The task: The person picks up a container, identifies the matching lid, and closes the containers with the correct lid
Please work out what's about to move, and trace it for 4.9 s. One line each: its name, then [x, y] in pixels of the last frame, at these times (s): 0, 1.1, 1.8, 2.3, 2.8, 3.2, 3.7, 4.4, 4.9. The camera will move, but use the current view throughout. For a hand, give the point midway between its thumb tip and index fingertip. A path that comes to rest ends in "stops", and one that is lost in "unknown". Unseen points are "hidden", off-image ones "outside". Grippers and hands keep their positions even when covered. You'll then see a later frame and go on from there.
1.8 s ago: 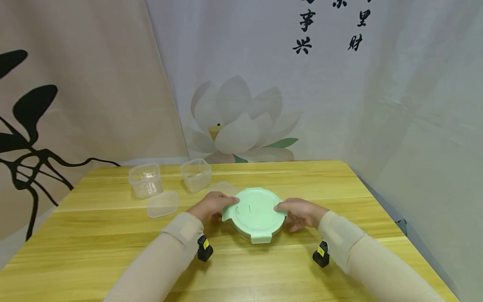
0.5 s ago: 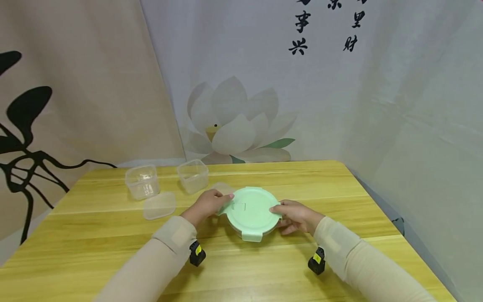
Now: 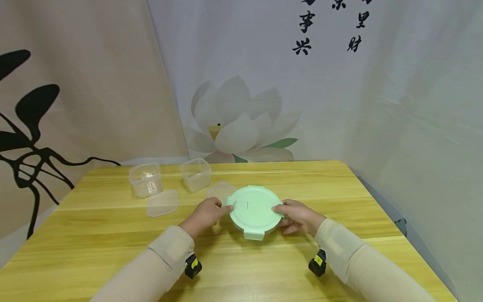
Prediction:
round container with mint green lid: [256, 211] [256, 211] [255, 211] [255, 211] [255, 211] [255, 211] [255, 211] [258, 210] [264, 204]
left hand: [223, 206] [227, 211] [229, 211] [228, 210] [226, 210] [226, 212] [228, 212] [230, 211] [238, 205]
right hand: [269, 208] [269, 208] [268, 208] [269, 208] [275, 213] [275, 217] [274, 217] [276, 215] [283, 211]

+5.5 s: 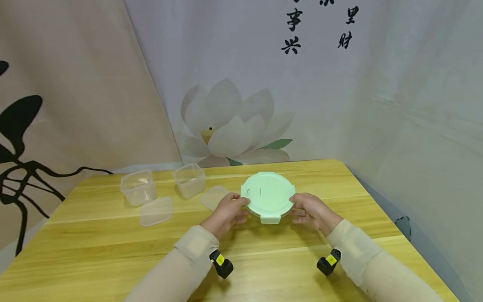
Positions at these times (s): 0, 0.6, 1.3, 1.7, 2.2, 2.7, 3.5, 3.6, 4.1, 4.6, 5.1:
round container with mint green lid: [268, 195] [273, 186] [277, 179] [277, 175] stops
left hand: [242, 200] [249, 191] [252, 182] [255, 179] [256, 179] unknown
right hand: [284, 200] [289, 187] [292, 179] [293, 176] [293, 176] [295, 176] [296, 176] [297, 176] [300, 175] [305, 174] [304, 170]

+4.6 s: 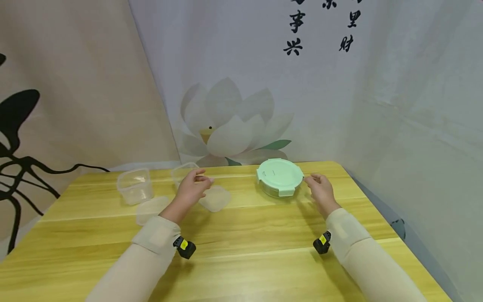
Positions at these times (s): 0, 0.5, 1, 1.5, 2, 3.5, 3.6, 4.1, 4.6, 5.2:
left hand: [205, 174] [183, 176] unknown
right hand: [304, 175] [303, 171] [289, 164] [266, 161] [247, 165] [215, 167] [213, 168] [202, 172] [197, 175] [197, 175]

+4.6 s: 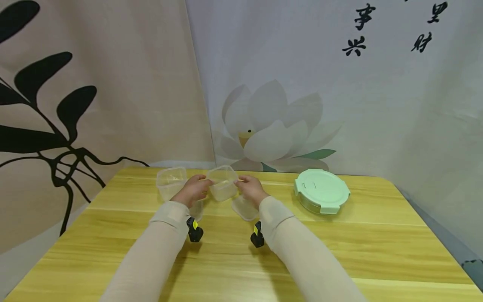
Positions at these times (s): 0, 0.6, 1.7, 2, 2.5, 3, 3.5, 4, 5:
clear square plastic container: [223, 183] [223, 183] [234, 179] [242, 181] [254, 192] [262, 207] [266, 221] [268, 228] [268, 228]
left hand: [205, 179] [206, 178] [216, 175] [222, 177] [234, 188] [242, 203] [246, 215] [248, 223] [247, 225]
right hand: [233, 179] [232, 179] [244, 174] [251, 176] [265, 188] [274, 203] [279, 217] [280, 225] [279, 216]

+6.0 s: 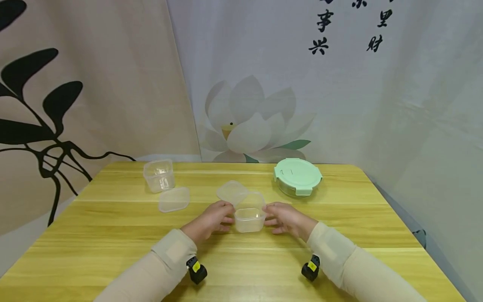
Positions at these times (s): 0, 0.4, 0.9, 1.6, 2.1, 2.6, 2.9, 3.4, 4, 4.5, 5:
left hand: [230, 210] [232, 211] [231, 210] [216, 194] [212, 187] [216, 183] [219, 185] [221, 188] stops

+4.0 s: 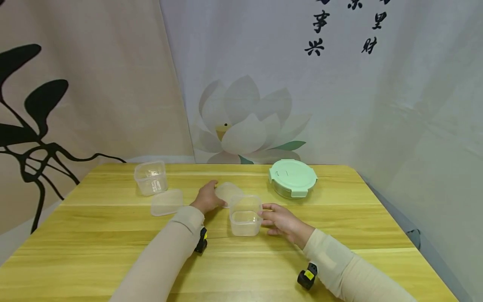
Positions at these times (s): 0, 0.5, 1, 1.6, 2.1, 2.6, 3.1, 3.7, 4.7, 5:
clear square plastic lid: [229, 195] [230, 195] [230, 194] [229, 195] [225, 191] [224, 184] [225, 182] [229, 183] [237, 187] [242, 188]
left hand: [217, 192] [218, 193] [219, 192] [217, 191] [213, 186] [211, 181] [213, 180] [217, 183] [223, 187] [228, 189]
right hand: [256, 210] [257, 210] [256, 210] [257, 211] [258, 210] [259, 208] [265, 200] [270, 195] [260, 184] [259, 185]

